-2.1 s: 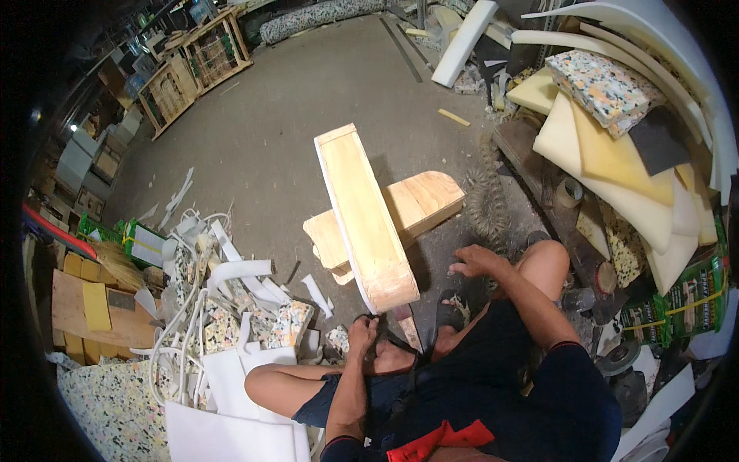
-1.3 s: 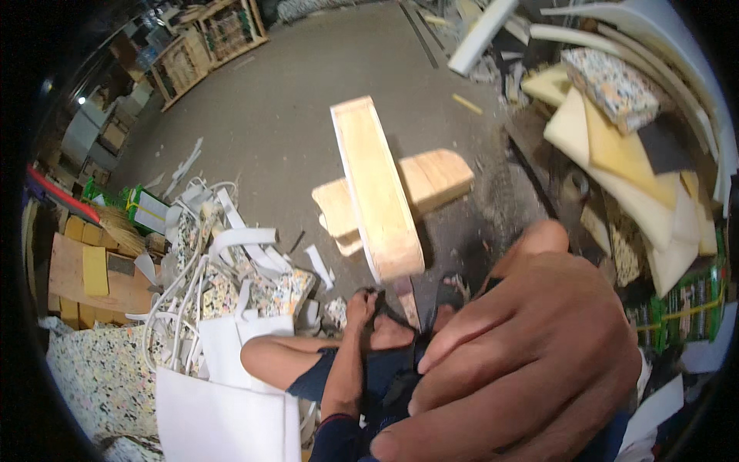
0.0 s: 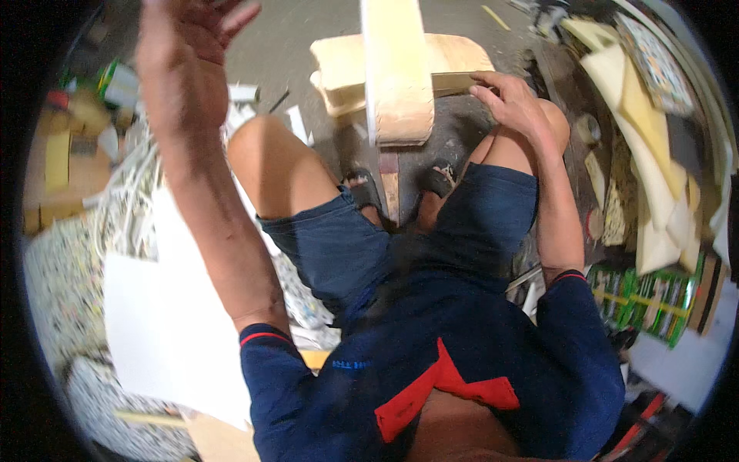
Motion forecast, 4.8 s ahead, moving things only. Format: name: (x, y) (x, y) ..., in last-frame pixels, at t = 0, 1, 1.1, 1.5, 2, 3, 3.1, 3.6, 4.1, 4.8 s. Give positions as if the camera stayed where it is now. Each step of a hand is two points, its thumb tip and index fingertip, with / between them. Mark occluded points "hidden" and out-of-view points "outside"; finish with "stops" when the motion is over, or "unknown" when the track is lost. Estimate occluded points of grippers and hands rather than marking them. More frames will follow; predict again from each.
wooden armrest frame with white foam on one side: (397, 60) (385, 56) stops
left hand: outside (337, 20)/(364, 32) (342, 19)/(373, 31) (342, 18)/(373, 32) (344, 22)/(377, 33) (340, 23)/(368, 37) stops
right hand: (471, 89)/(472, 75) (433, 32)/(401, 40) (425, 35)/(395, 45) (425, 36)/(403, 53) (426, 41)/(394, 50) (426, 39)/(402, 48) (426, 40)/(403, 50) (431, 39)/(409, 50) (430, 42)/(410, 63) (427, 45)/(414, 74)

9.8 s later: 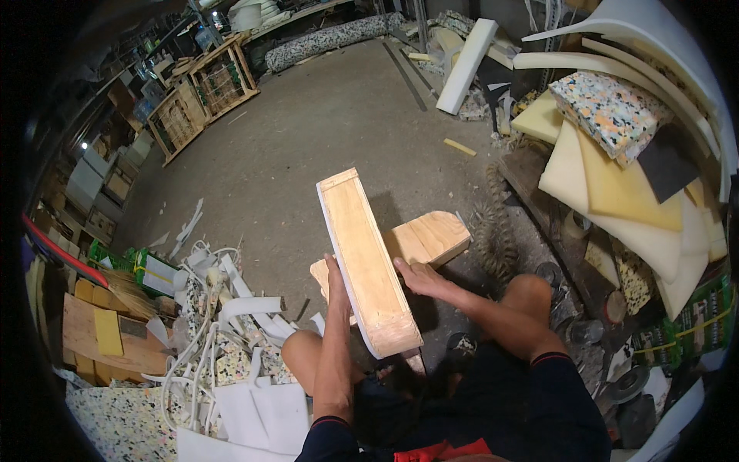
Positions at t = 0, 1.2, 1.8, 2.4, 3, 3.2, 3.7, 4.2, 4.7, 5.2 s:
wooden armrest frame with white foam on one side: (367, 264) (371, 263) (367, 264) (371, 263) (339, 208) (347, 187) (352, 319) (372, 323) (331, 273) (373, 237)
left hand: (327, 256)/(355, 250) (331, 267)/(360, 258) (325, 268)/(354, 258) (330, 259)/(357, 251) (301, 244)/(330, 211) (321, 221)/(335, 200) (311, 290)/(345, 263) (306, 299)/(350, 267) (289, 293)/(308, 250) (338, 188)/(357, 198)
right hand: (395, 259)/(408, 280) (400, 260)/(400, 270) (398, 264)/(395, 277) (399, 252)/(388, 258) (418, 226)/(388, 194) (416, 187)/(379, 175) (409, 247)/(374, 247) (389, 256)/(366, 235) (340, 282)/(331, 229) (376, 284)/(401, 222)

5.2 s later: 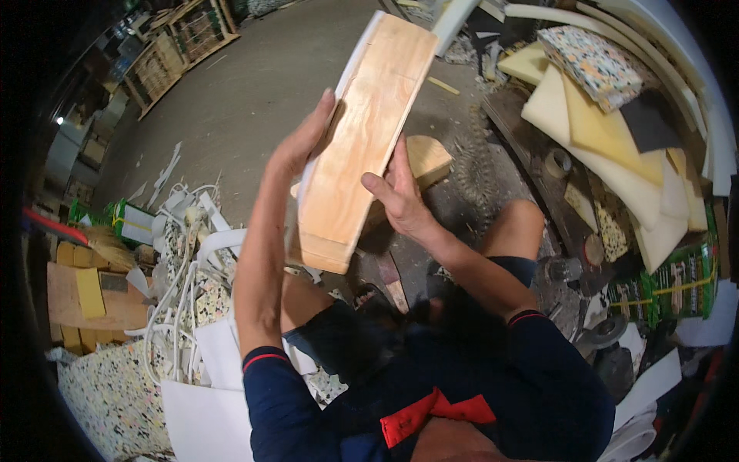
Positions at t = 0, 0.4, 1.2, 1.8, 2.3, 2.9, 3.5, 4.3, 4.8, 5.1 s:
wooden armrest frame with white foam on one side: (360, 139) (375, 171) (367, 181) (362, 178) (332, 178) (323, 164) (327, 157) (335, 107) (350, 77) (368, 72)
left hand: (329, 90)/(344, 109) (349, 141)/(333, 134) (302, 252)/(328, 246) (302, 248)/(313, 237) (243, 248)/(259, 229) (267, 216)/(283, 199) (263, 202)/(284, 190) (312, 123)/(336, 146) (338, 95)/(352, 123) (364, 89)/(347, 123)
right hand: (365, 176)/(389, 127) (368, 198)/(393, 165) (436, 124)/(455, 114) (435, 126)/(434, 134) (414, 132)/(414, 141) (427, 133)/(428, 145) (428, 131)/(430, 144) (357, 156)/(348, 147) (373, 130)/(376, 125) (385, 132)/(382, 119)

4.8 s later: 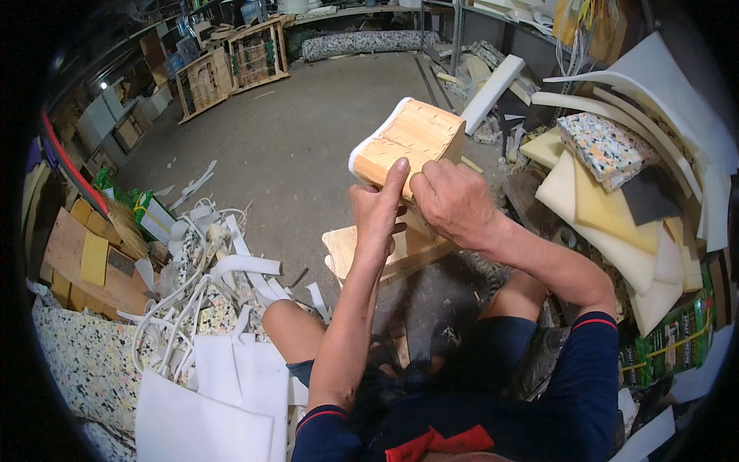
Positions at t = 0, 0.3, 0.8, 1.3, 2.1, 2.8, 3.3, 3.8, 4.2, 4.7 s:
wooden armrest frame with white foam on one side: (411, 148) (425, 147) (455, 151) (451, 166) (487, 196) (485, 152) (464, 137) (464, 141) (457, 133) (465, 136)
left hand: (399, 160)/(402, 185) (420, 160)/(396, 184) (444, 164)/(410, 184) (456, 206)/(409, 184) (473, 244)/(480, 216) (486, 192)/(477, 139) (488, 164)/(459, 115) (483, 154)/(471, 114) (475, 154)/(457, 113) (491, 153)/(471, 111)
right hand: (423, 193)/(427, 189) (433, 196)/(433, 185) (461, 207)/(461, 193) (474, 198)/(468, 187) (498, 262)/(497, 250) (493, 176)/(493, 162) (500, 143)/(500, 142) (507, 139)/(513, 140) (488, 150)/(493, 142) (506, 135)/(508, 137)

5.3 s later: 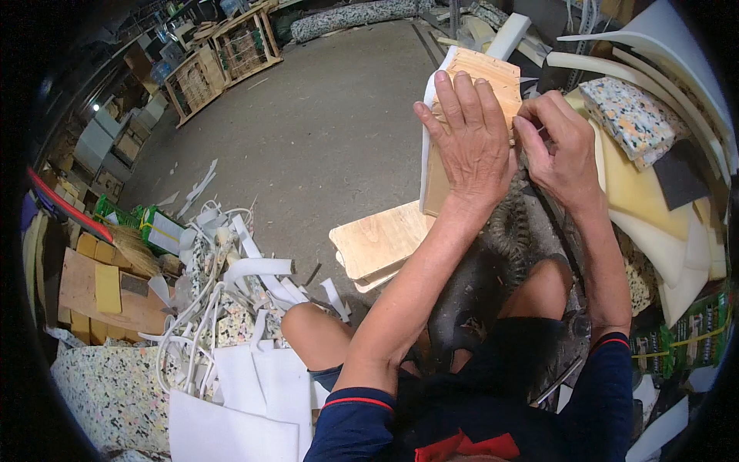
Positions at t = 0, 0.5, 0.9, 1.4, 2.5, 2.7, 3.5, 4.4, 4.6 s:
left hand: (503, 131)/(473, 81) (507, 138)/(479, 84) (505, 133)/(482, 87) (513, 147)/(477, 92) (495, 156)/(474, 101) (505, 154)/(469, 99) unknown
right hand: (522, 121)/(527, 117) (528, 123)/(532, 119) (530, 134)/(533, 133) (530, 135)/(531, 131) (507, 154)/(510, 144) (530, 144)/(529, 139) (510, 349)/(513, 351) (570, 333)/(572, 333) (533, 377)/(540, 379)

